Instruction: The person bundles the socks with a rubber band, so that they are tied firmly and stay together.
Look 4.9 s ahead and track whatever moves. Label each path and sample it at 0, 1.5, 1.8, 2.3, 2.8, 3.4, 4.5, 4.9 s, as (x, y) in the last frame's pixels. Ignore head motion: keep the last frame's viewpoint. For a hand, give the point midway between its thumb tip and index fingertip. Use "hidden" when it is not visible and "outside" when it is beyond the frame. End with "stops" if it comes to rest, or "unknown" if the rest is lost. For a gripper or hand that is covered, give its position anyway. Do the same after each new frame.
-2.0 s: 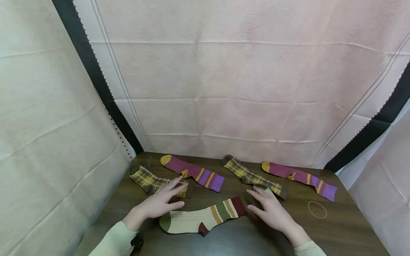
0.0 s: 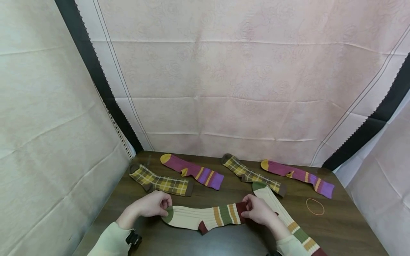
left hand: (168, 212) (174, 206) (174, 205) (175, 205) (177, 203) (191, 195) (212, 196) (212, 195)
right hand: (241, 209) (247, 217) (245, 216) (246, 218) (246, 217) (252, 209) (258, 201) (255, 202)

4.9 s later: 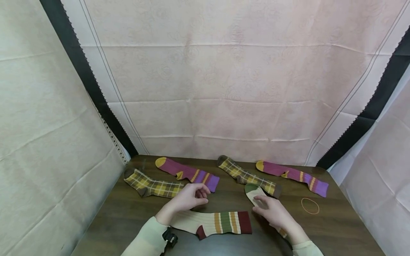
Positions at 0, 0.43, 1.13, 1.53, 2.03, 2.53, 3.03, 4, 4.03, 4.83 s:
left hand: (207, 198) (208, 197) (221, 191) (227, 191) (227, 194) stops
right hand: (251, 203) (248, 205) (246, 206) (245, 205) (245, 206) (250, 204) (275, 210) (292, 225) (292, 225) (296, 226)

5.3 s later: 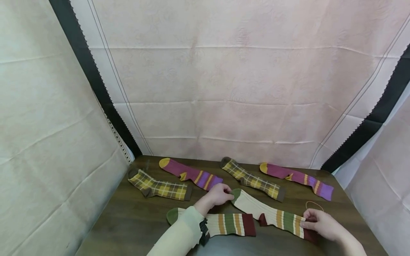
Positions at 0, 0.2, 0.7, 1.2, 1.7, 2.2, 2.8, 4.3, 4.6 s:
cream striped sock with green toe: (265, 210) (265, 210) (264, 209) (259, 200) (243, 196) (226, 196) (215, 206) (209, 221) (208, 221)
left hand: (232, 196) (231, 197) (231, 196) (227, 188) (211, 184) (192, 183) (177, 192) (171, 213) (170, 214)
right hand: (301, 222) (299, 218) (299, 203) (296, 192) (279, 187) (265, 190) (254, 200) (247, 218) (249, 216)

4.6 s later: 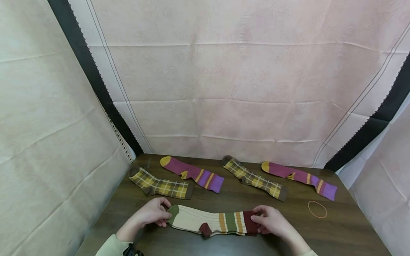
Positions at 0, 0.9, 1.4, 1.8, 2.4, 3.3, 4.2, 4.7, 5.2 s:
yellow and brown plaid sock: (250, 178) (250, 178) (250, 178) (250, 178) (250, 178) (250, 178) (250, 181) (253, 187) (255, 191)
left hand: (170, 213) (170, 213) (169, 212) (168, 206) (170, 198) (199, 188) (208, 187) (212, 187) (219, 181)
right hand: (250, 216) (251, 217) (250, 217) (250, 215) (251, 210) (255, 183) (243, 184) (248, 189) (252, 192)

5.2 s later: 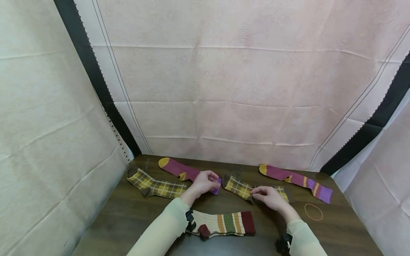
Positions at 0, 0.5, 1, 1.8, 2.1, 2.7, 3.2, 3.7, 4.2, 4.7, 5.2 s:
left hand: (218, 183) (223, 186) (223, 188) (222, 189) (221, 189) (221, 188) (221, 189) (222, 190) (222, 191) (222, 191) (223, 185)
right hand: (250, 194) (253, 198) (254, 201) (261, 193) (273, 191) (287, 193) (289, 196) (289, 198) (289, 198) (287, 196) (290, 188)

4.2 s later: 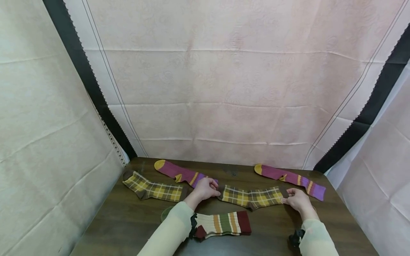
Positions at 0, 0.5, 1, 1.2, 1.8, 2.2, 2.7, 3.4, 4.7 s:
yellow and brown plaid sock: (251, 199) (251, 198) (251, 195) (247, 192) (230, 193) (218, 205) (209, 216) (204, 223) (203, 224)
left hand: (218, 191) (217, 191) (219, 185) (215, 183) (192, 182) (181, 192) (173, 201) (166, 208) (164, 211)
right hand: (284, 196) (282, 195) (285, 186) (283, 185) (269, 187) (258, 197) (249, 205) (242, 212) (244, 218)

